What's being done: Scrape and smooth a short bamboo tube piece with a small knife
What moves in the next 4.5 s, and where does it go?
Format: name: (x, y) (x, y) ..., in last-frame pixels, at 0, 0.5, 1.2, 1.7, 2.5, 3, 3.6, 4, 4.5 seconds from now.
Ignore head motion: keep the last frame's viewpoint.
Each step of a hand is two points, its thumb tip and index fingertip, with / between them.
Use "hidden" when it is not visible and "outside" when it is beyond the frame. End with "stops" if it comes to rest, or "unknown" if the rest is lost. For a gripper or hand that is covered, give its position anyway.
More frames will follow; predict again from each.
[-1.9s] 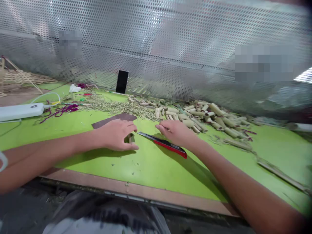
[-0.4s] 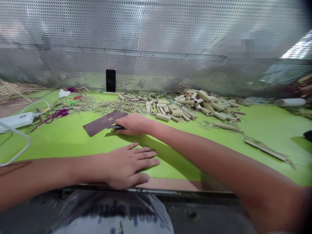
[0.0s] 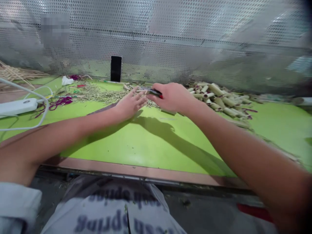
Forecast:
red and black utility knife: (156, 93) (157, 107) (157, 117) (151, 111) (142, 118) (143, 118) (144, 120) stops
short bamboo tube piece: hidden hidden (134, 117) (130, 121) (130, 122) (131, 122) (130, 122) stops
left hand: (141, 113)/(149, 107) (123, 108)/(122, 109) (134, 123)/(136, 111) (130, 128)/(132, 118) (128, 129)/(131, 118) (132, 130)/(133, 116) (132, 129)/(133, 118) (132, 123)/(134, 117) (130, 119)/(129, 121)
right hand: (147, 95)/(154, 95) (147, 107)/(149, 109) (139, 110)/(141, 115) (149, 109)/(151, 115) (139, 118)/(140, 119) (138, 119)/(141, 121) (138, 121)/(141, 123) stops

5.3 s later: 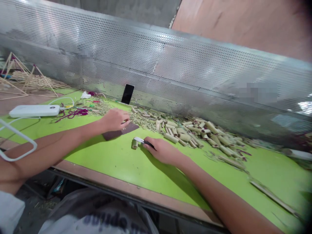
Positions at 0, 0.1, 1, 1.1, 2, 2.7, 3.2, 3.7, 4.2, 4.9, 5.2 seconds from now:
left hand: (130, 121)/(127, 123) (128, 122)/(128, 123) (135, 150)/(141, 131) (135, 150)/(141, 131) (138, 150)/(142, 136) (134, 148)/(139, 140) (133, 146)/(138, 138) (134, 147)/(141, 136) (134, 146)/(138, 139) (134, 146)/(139, 140) (133, 146)/(143, 138)

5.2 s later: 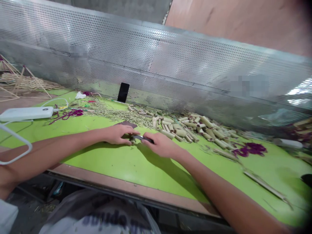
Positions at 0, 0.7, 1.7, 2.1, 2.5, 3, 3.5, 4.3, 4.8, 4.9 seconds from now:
left hand: (130, 144)/(139, 135) (135, 129)/(134, 134) (142, 140)/(137, 139) (142, 141)/(136, 140) (141, 141)/(138, 144) (145, 153)/(138, 158) (146, 150)/(139, 158) (143, 147)/(138, 150) (141, 145)/(142, 148) (141, 144)/(143, 147)

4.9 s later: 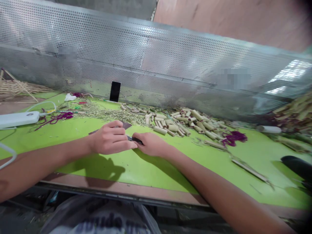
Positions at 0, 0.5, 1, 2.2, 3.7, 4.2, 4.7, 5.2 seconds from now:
red and black utility knife: (137, 140) (137, 141) (137, 141) (136, 141) (142, 146) (140, 152) (145, 133) (141, 136)
short bamboo tube piece: hidden hidden hidden (125, 145) (122, 138) (122, 140) (127, 129) (122, 137)
left hand: (133, 142)/(134, 145) (134, 146)/(128, 150) (136, 150)/(129, 153) (127, 136)/(125, 138) (122, 138)/(122, 135) (125, 133)/(123, 137) (129, 133)/(122, 130) (128, 141)/(126, 136)
right hand: (132, 141)/(135, 143) (132, 141)/(135, 144) (132, 141)/(135, 143) (132, 143)/(135, 143) (139, 145)/(141, 150) (139, 152)/(142, 155) (133, 128)/(131, 129) (136, 134)/(135, 137)

